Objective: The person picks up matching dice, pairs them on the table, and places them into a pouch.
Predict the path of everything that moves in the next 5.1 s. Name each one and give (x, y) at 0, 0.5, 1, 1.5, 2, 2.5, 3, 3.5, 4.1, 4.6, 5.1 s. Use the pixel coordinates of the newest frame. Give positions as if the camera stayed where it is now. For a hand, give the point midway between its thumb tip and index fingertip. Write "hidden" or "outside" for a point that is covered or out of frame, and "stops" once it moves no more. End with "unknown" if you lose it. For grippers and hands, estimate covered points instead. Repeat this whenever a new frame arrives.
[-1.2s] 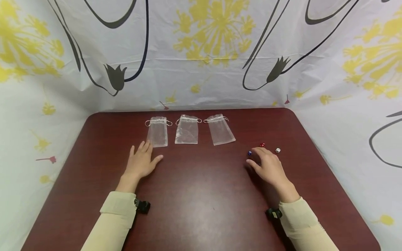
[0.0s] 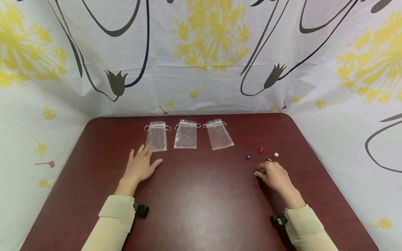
blue die: (256, 171) (253, 168) (242, 163) (218, 167) (199, 170) (184, 172) (181, 169) stops
right hand: (259, 172) (256, 170) (245, 163) (219, 168) (200, 171) (186, 174) (182, 173) (185, 170) (193, 159) (207, 156) (215, 155)

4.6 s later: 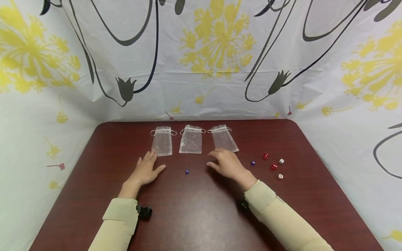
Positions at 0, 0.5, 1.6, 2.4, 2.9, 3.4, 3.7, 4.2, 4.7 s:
right hand: (212, 160) (220, 159) (243, 157) (255, 161) (256, 163) (254, 162) (250, 161) (239, 160) (227, 162)

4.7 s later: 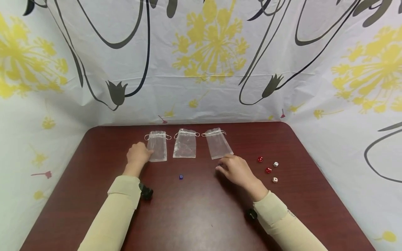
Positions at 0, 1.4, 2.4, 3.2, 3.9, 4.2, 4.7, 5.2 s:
sheer white drawstring pouch: (157, 146) (167, 136) (175, 141) (182, 146) (185, 150) (183, 150) (184, 160) (181, 160)
left hand: (153, 151) (161, 142) (169, 149) (175, 154) (177, 153) (175, 143) (177, 150) (175, 152)
right hand: (221, 166) (203, 171) (196, 176) (198, 144) (201, 144) (199, 146) (194, 150) (193, 151)

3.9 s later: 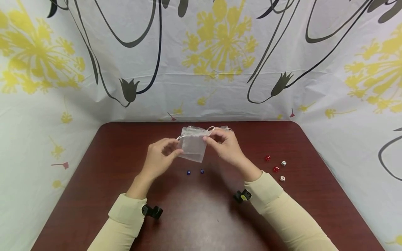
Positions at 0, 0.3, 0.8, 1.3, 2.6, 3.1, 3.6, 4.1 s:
blue die: (188, 172) (188, 172) (188, 172) (188, 172) (188, 172) (187, 171) (187, 168) (192, 156)
sheer white drawstring pouch: (193, 146) (191, 146) (192, 155) (189, 155) (168, 147) (168, 148) (167, 150) (168, 152)
left hand: (185, 148) (183, 139) (186, 145) (183, 147) (158, 141) (158, 142) (157, 144) (160, 145)
right hand: (209, 140) (207, 142) (202, 146) (201, 147) (190, 166) (188, 173) (189, 171) (193, 158)

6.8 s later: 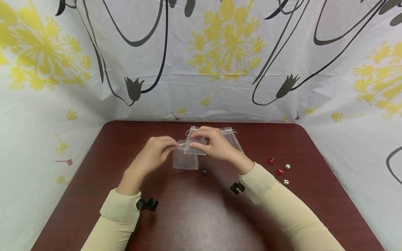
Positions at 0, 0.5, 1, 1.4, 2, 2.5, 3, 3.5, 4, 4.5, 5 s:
blue die: (204, 172) (204, 172) (204, 172) (204, 172) (204, 172) (204, 170) (205, 155) (206, 145) (200, 140) (194, 142) (193, 167)
right hand: (194, 143) (205, 146) (211, 150) (208, 157) (205, 167) (206, 172) (207, 158) (207, 146) (201, 141) (196, 143) (199, 144)

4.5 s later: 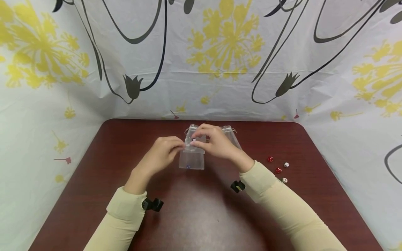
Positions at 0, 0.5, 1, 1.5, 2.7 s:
blue die: (188, 166) (182, 162) (181, 163) (162, 153) (159, 146)
blue die: (193, 140) (192, 165) (190, 165) (172, 155) (168, 148)
sheer white drawstring pouch: (192, 155) (187, 152) (183, 150) (165, 144) (162, 139)
left hand: (188, 147) (182, 140) (165, 136) (139, 133) (152, 124)
right hand: (195, 142) (198, 143) (201, 136) (189, 133) (185, 123)

